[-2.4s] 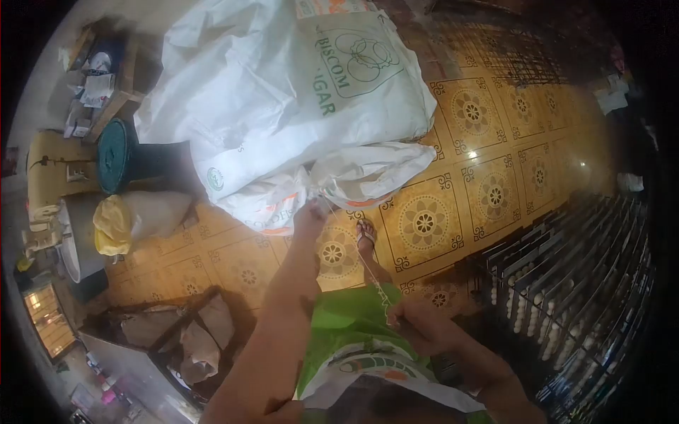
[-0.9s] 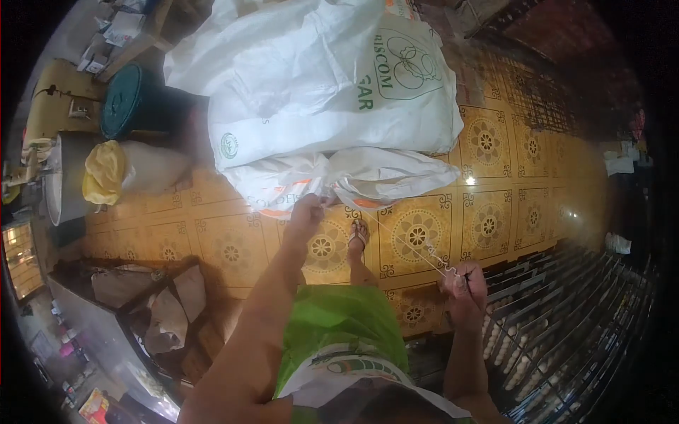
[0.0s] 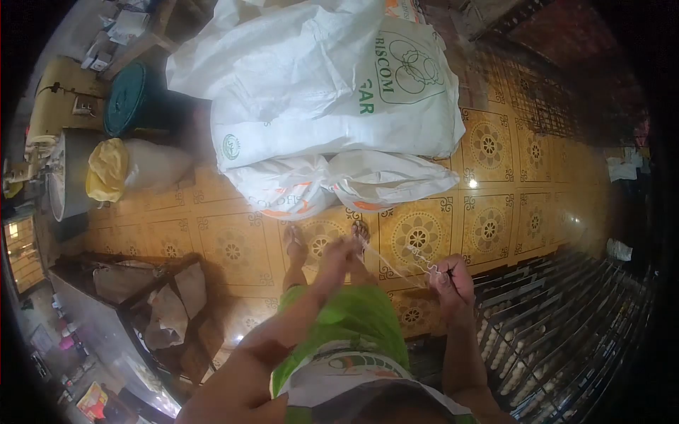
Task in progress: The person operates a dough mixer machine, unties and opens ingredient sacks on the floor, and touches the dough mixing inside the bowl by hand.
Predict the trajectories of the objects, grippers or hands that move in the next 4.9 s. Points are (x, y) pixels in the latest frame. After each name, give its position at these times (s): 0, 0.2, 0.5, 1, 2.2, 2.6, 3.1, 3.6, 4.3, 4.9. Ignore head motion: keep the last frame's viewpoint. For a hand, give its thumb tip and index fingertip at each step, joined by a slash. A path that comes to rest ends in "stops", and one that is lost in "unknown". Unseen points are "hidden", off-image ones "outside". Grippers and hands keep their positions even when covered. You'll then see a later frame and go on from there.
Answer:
white flour sack with orange and green print: (282, 189) (282, 189) (282, 189) (282, 189) (283, 186) (289, 187) (272, 187) (268, 189) (291, 182) (270, 179)
bunch of white string: (420, 262) (416, 266) (389, 284) (315, 275) hidden hidden hidden hidden hidden hidden
small blue-handled cutter: (452, 280) (439, 286) (408, 296) (327, 292) (335, 178) (333, 199) hidden hidden (334, 187) (331, 185)
left hand: (352, 242)/(356, 245) (327, 196)/(331, 202) (317, 186)/(319, 193) (318, 291)/(331, 288) (243, 200)/(247, 204) (243, 191)/(245, 190) (210, 181)/(212, 186) (205, 197)/(204, 188) (262, 180)/(264, 174) (312, 178)/(318, 174)
right hand: (441, 274)/(438, 277) (428, 284)/(427, 286) (400, 298)/(401, 299) (313, 257)/(316, 255) (326, 178)/(333, 189) (322, 198)/(332, 201) (322, 174)/(331, 182) (331, 173)/(337, 181) (324, 183)/(328, 184) (328, 185)/(328, 183)

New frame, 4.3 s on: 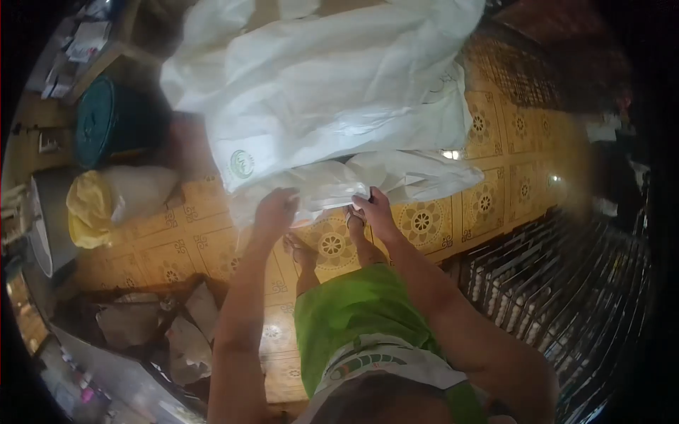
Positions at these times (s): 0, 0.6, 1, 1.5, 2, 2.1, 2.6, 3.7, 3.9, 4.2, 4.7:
white flour sack with orange and green print: (313, 193) (291, 192) (284, 193) (283, 193) (283, 192) (281, 192) stops
small blue-handled cutter: (370, 197) (365, 195) (364, 195) (383, 187) (373, 184) (367, 186) (364, 188) hidden hidden hidden (366, 189)
left hand: (296, 203)/(295, 194) (346, 191)/(350, 185) (354, 179)/(356, 178) (354, 177)/(354, 176) (356, 179)/(356, 178) (355, 177)/(354, 179) (355, 177)/(352, 180) (349, 183)/(350, 184) stops
right hand: (359, 194)/(362, 194) (362, 195)/(361, 193) (362, 196)/(361, 190) (377, 186)/(375, 182) (368, 183)/(366, 179) (365, 186)/(363, 183) (363, 188)/(363, 190) (357, 185)/(355, 188) (355, 183)/(350, 182) (359, 185)/(353, 186) (359, 188)/(362, 194)

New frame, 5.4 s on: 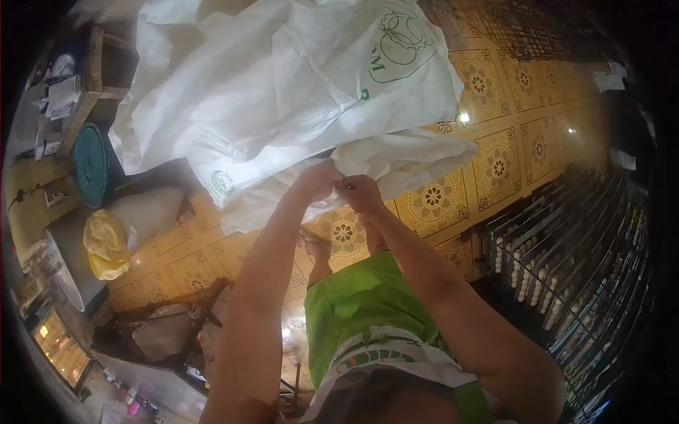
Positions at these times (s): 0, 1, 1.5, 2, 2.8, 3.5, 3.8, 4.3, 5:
white flour sack with orange and green print: (265, 201) (304, 194) (286, 198) (286, 198) (272, 208) stops
bunch of white string: hidden (321, 180) (324, 189) (176, 225) (201, 268) (173, 261) (165, 276) (156, 269) (171, 280)
small blue-handled cutter: (348, 187) (352, 180) hidden hidden (250, 221) hidden hidden hidden (234, 220)
left hand: (332, 179)/(336, 177) (292, 182)/(289, 182) (236, 194)/(236, 194) (140, 229)/(145, 228) (194, 280)/(192, 279) (165, 249)/(169, 257) (149, 268)/(150, 278) (143, 289)/(146, 302) (143, 303)/(150, 318)
right hand: (338, 187)/(342, 192) (342, 182)/(345, 179) (429, 165)/(433, 176) (546, 233)/(545, 236) (248, 225)/(259, 222) (248, 304)/(257, 309) (241, 326)/(250, 327) (230, 280)/(240, 283) (232, 222)/(237, 228)

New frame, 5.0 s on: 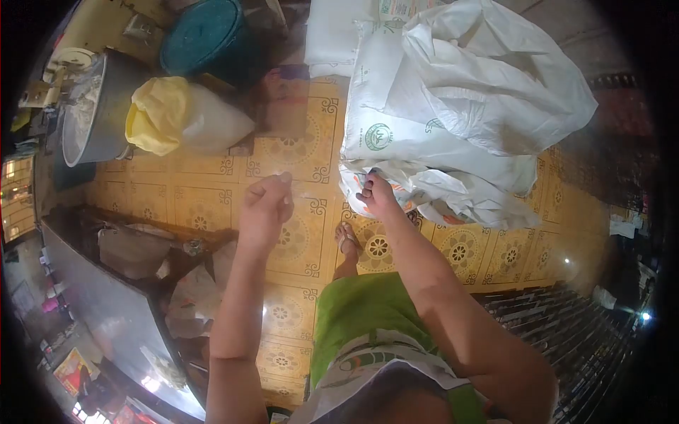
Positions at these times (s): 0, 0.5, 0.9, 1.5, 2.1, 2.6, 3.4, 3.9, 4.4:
bunch of white string: (291, 182) (290, 191) (264, 261) (355, 395) outside (189, 412) (166, 376) (199, 330) hidden
small blue-handled cutter: (372, 173) (304, 313) (330, 301) (370, 423) outside hidden hidden hidden hidden
left hand: (285, 176)/(279, 200) (273, 185)/(268, 206) (259, 264)/(256, 287) (326, 372)/(339, 364) outside (189, 408)/(188, 402) (167, 379)/(165, 375) (194, 333)/(194, 328) (224, 329)/(228, 330)
right hand: (367, 173)/(372, 180) (312, 312)/(311, 311) (339, 317)/(336, 311) (381, 422)/(380, 415) outside/(259, 421) (183, 420)/(186, 413) (238, 334)/(248, 331) (287, 318)/(303, 313) (318, 283)/(335, 287)

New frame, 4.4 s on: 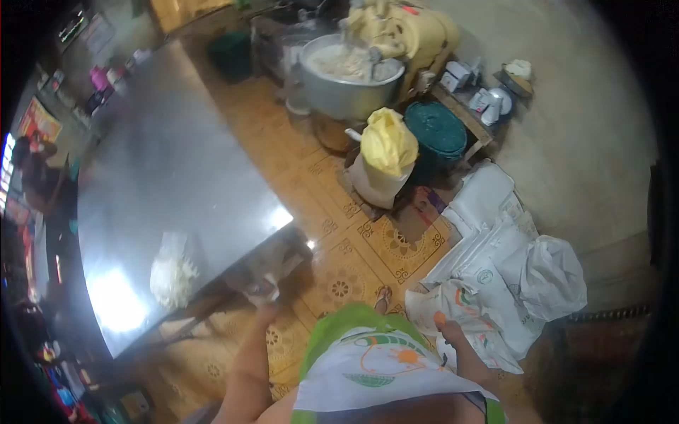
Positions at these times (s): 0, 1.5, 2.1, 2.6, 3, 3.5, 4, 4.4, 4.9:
left hand: (278, 307)/(277, 311) (363, 178)/(364, 181) (373, 175)/(374, 180) (326, 185)/(321, 188) (300, 181)/(297, 182) (274, 146)/(270, 152) (263, 109)/(261, 114) (245, 102)/(247, 104) (249, 90)/(249, 94)
right hand: (437, 322)/(439, 332) (474, 142)/(474, 142) (469, 130)/(470, 129) (412, 167)/(413, 168) (381, 135)/(381, 137) (313, 85)/(308, 78) (302, 67)/(302, 59) (301, 74)/(310, 66) (306, 59)/(319, 53)

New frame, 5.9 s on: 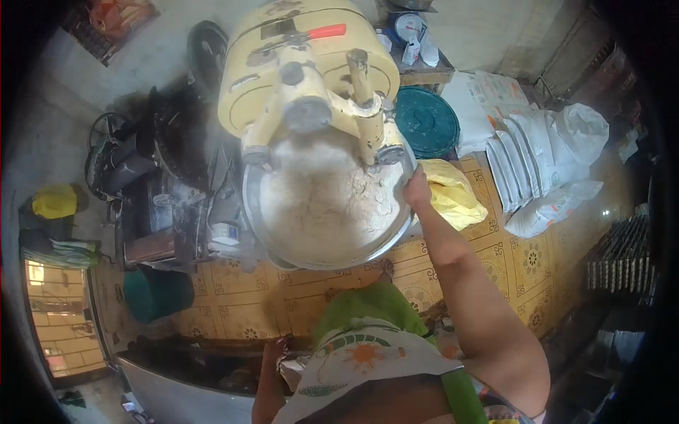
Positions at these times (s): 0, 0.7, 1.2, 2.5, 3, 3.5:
left hand: (286, 343)/(290, 341) (286, 321)/(288, 320) (287, 337)/(287, 337) (295, 339)/(292, 329) (292, 324)/(291, 325) (376, 248)/(378, 219)
right hand: (412, 182)/(420, 167) (389, 238)/(406, 225) (407, 204)/(415, 197) (400, 214)/(420, 195) (403, 211)/(420, 188) (351, 235)/(340, 222)

